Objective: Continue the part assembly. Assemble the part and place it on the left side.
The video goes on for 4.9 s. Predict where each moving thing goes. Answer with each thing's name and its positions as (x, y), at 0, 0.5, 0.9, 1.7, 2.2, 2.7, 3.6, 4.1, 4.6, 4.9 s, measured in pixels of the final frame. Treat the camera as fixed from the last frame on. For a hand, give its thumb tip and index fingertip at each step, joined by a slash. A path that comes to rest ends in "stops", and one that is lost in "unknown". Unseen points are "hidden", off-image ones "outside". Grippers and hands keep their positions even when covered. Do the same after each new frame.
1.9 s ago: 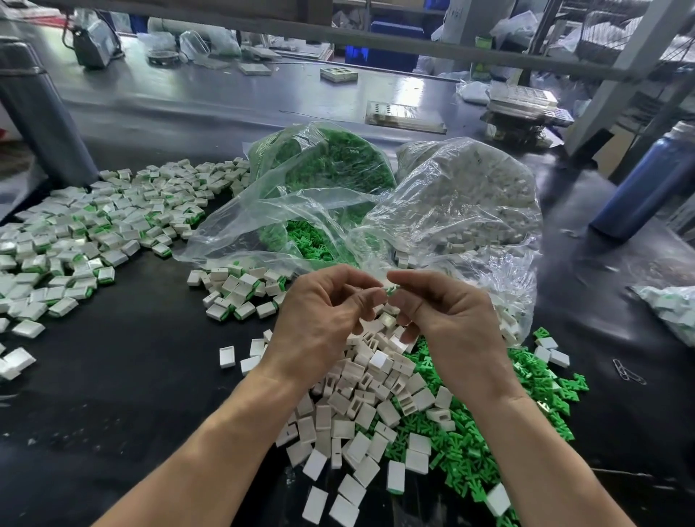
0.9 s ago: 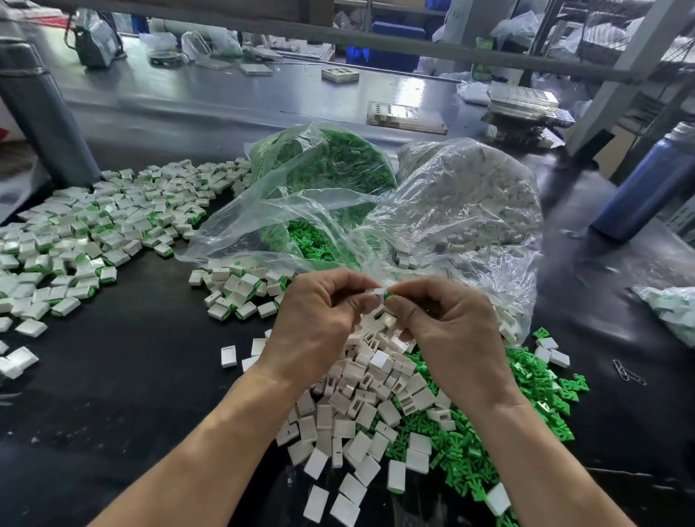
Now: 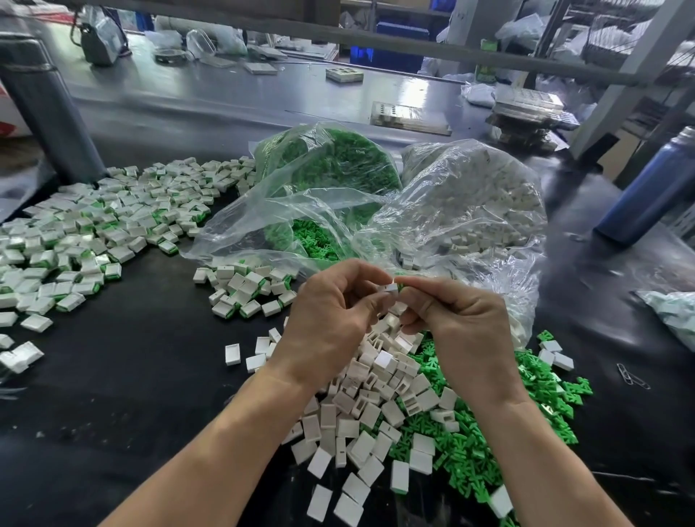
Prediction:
white plastic housing: (389, 288) (395, 294) (422, 311) (426, 309) (408, 292) (390, 294) hidden hidden hidden hidden
green plastic clip: (400, 288) (409, 294) (433, 311) (423, 298) (418, 291) (397, 293) hidden hidden hidden hidden
left hand: (389, 297)/(391, 287) (403, 303)/(400, 292) (429, 322)/(424, 306) (429, 320)/(431, 307) (410, 304)/(407, 293) (396, 302)/(389, 292) (273, 266)/(265, 268) (327, 296)/(327, 284) (331, 304)/(333, 285) (325, 301)/(332, 295)
right hand: (405, 296)/(398, 280) (422, 270)/(387, 315) (432, 274)/(394, 309) (439, 280)/(391, 294) (444, 267)/(402, 316) (400, 290)/(395, 297) (434, 303)/(453, 337) (415, 347)/(435, 350) (420, 330)/(432, 333) (418, 315)/(422, 310)

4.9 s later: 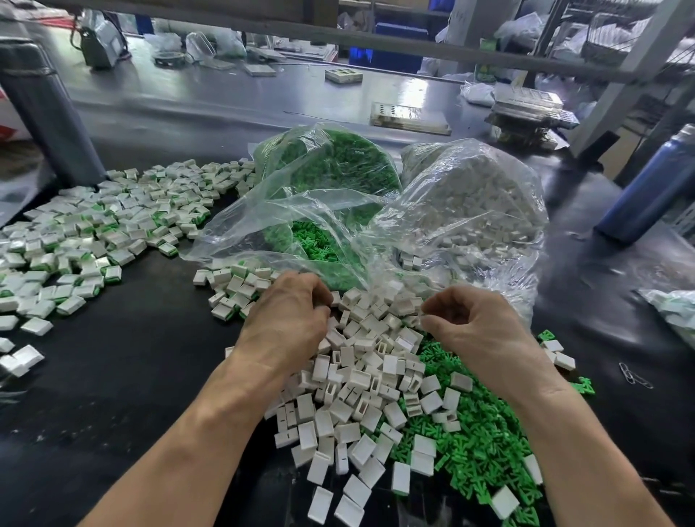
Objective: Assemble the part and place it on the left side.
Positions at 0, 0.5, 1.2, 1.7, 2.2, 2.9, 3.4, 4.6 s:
white plastic housing: hidden (352, 286) (382, 290) (375, 286) (390, 294) (388, 290) (383, 298) (420, 310)
green plastic clip: hidden (415, 296) (404, 287) (406, 285) (407, 283) (396, 290) (391, 298) (431, 309)
left hand: (326, 302)/(332, 295) (354, 292)/(356, 276) (385, 294)/(380, 280) (380, 294)/(380, 282) (391, 306)/(395, 294) (392, 301)/(391, 292) (374, 309)/(383, 298) (427, 321)/(425, 308)
right hand: (419, 315)/(423, 310) (412, 302)/(410, 292) (403, 300)/(403, 279) (417, 292)/(410, 282) (417, 288)/(408, 279) (400, 296)/(399, 290) (392, 306)/(394, 298) (431, 273)/(389, 296)

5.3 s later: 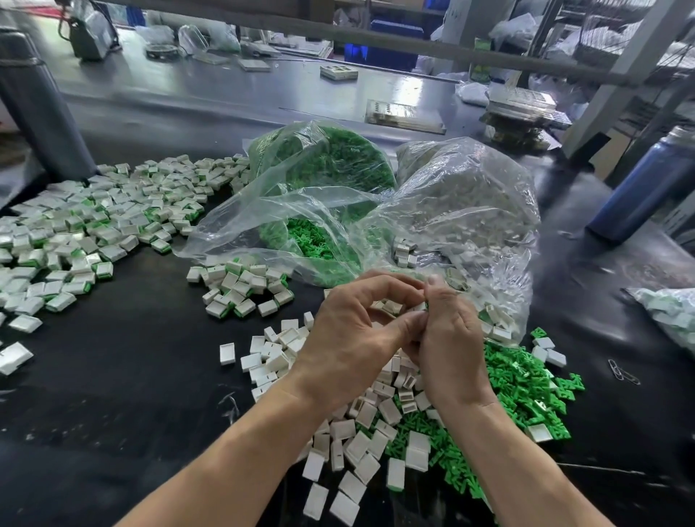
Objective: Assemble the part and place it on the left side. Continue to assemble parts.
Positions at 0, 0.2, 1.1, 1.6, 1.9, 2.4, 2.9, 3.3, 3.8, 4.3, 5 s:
white plastic housing: (417, 308) (418, 307) (384, 286) (384, 286) (389, 287) hidden hidden hidden hidden hidden hidden
green plastic clip: (427, 305) (425, 305) (396, 281) (392, 283) (396, 285) hidden hidden hidden hidden hidden hidden
white plastic housing: hidden hidden hidden hidden hidden hidden hidden hidden hidden (361, 294) (383, 292)
left hand: (427, 318)/(426, 305) (425, 318)/(424, 307) (397, 295)/(394, 287) (390, 293)/(384, 285) (388, 295)/(386, 287) (269, 271)/(268, 269) (259, 262)/(252, 263) (331, 292)/(330, 287) (331, 312)/(336, 304) (363, 301)/(365, 280) (384, 298)/(381, 284)
right hand: (432, 270)/(381, 277) (434, 271)/(381, 278) (433, 267)/(401, 295) (399, 287)/(392, 288) (401, 285)/(397, 294) (429, 288)/(437, 320) (424, 327)/(435, 335) (416, 340)/(430, 342) (421, 312)/(434, 317) (409, 298)/(413, 289) (391, 306)/(388, 292)

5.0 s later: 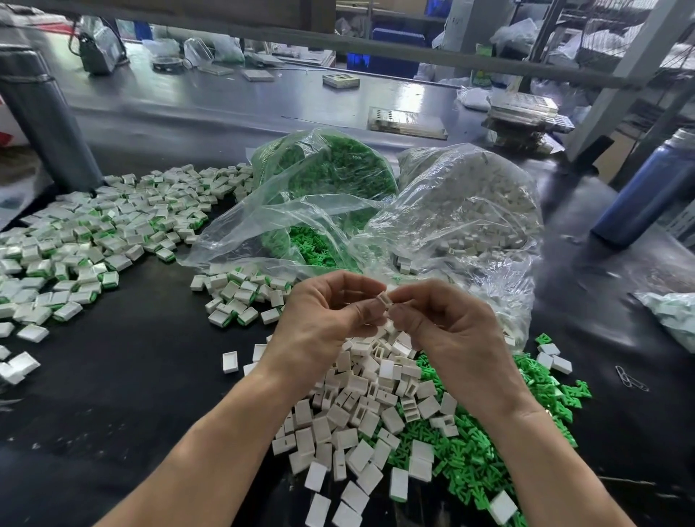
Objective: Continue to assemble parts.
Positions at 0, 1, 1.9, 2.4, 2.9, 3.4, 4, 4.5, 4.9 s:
green plastic clip: hidden (415, 284) (399, 297) (398, 301) (400, 299) hidden hidden hidden hidden
left hand: (386, 306)/(383, 292) (389, 304)/(386, 293) (390, 308)/(387, 297) (386, 308)/(389, 297) (389, 311)/(391, 289) (379, 316)/(393, 296) (383, 307)/(390, 287) (378, 313)/(397, 295) (386, 312)/(398, 293)
right hand: (393, 314)/(389, 300) (424, 293)/(418, 284) (400, 308)/(397, 302) (399, 310)/(396, 305) (407, 300)/(397, 312) (402, 309)/(397, 321) (399, 310)/(394, 315) (404, 318)/(402, 323) (404, 312)/(399, 318)

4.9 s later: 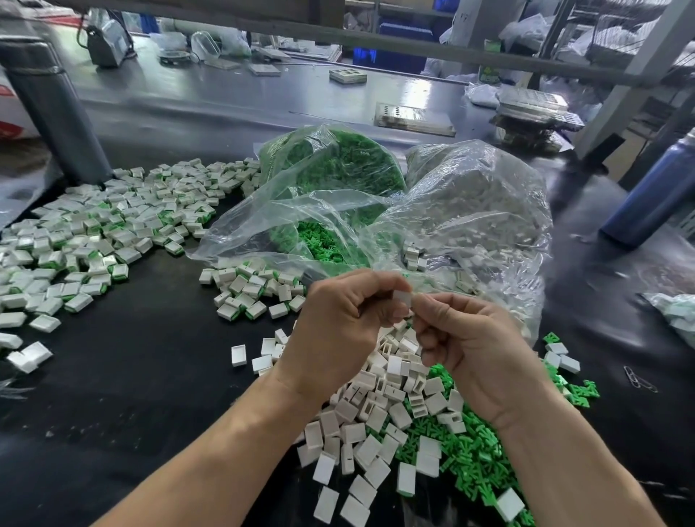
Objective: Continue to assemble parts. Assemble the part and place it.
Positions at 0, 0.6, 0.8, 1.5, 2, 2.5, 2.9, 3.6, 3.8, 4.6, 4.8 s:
white plastic housing: (402, 299) (396, 291) (412, 296) (436, 314) (430, 310) (426, 311) (426, 310) (390, 290) (394, 294) hidden hidden
green plastic clip: hidden (411, 292) (430, 295) (449, 315) (442, 309) (437, 310) (423, 302) (400, 287) (401, 290) hidden hidden
left hand: (394, 308)/(407, 289) (400, 304)/(404, 290) (418, 307)/(417, 296) (440, 323)/(439, 312) (430, 320)/(433, 310) (430, 322)/(433, 312) (429, 321)/(433, 312) (399, 299)/(394, 290) (398, 306)/(394, 289) (270, 270)/(259, 256) (268, 271)/(257, 259)
right hand: (414, 308)/(408, 314) (425, 285)/(413, 289) (452, 261)/(404, 313) (450, 286)/(400, 296) (445, 278)/(396, 294) (445, 283)/(392, 287) (447, 282)/(394, 286) (407, 297)/(400, 287) (403, 298)/(402, 295) (438, 301)/(443, 322) (430, 320)/(438, 332)

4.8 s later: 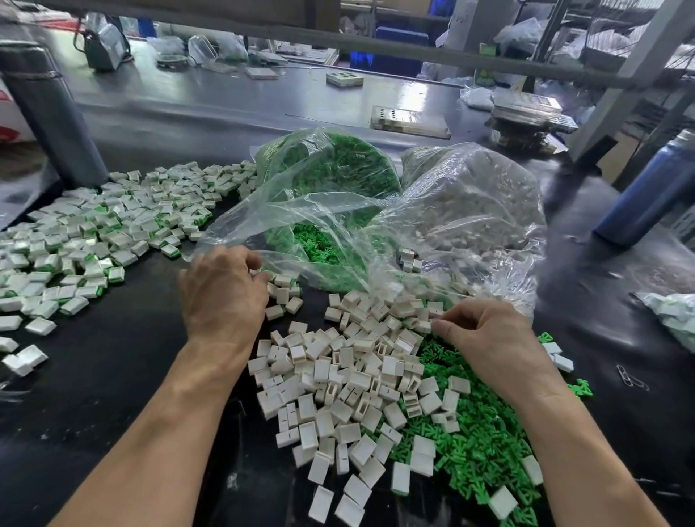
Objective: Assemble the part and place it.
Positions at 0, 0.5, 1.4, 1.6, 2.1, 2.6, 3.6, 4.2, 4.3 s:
white plastic housing: hidden hidden (355, 296) (376, 287) (395, 289) (392, 294) (386, 292) stops
green plastic clip: hidden hidden (426, 303) (418, 291) (409, 289) (406, 288) (418, 286) (404, 287) (404, 287)
left hand: (268, 272)/(257, 261) (340, 310)/(339, 302) (355, 295)/(354, 280) (376, 298)/(377, 277) (393, 300)/(388, 281) (392, 304)/(392, 287) (389, 302)/(394, 284) (388, 298)/(389, 280) (388, 298)/(388, 280)
right hand: (428, 319)/(436, 331) (423, 348)/(435, 349) (429, 306)/(424, 294) (423, 294)/(423, 286) (417, 296)/(411, 286) (415, 297)/(410, 289) (419, 296)/(421, 293) (407, 301)/(406, 284) (407, 301)/(410, 289)

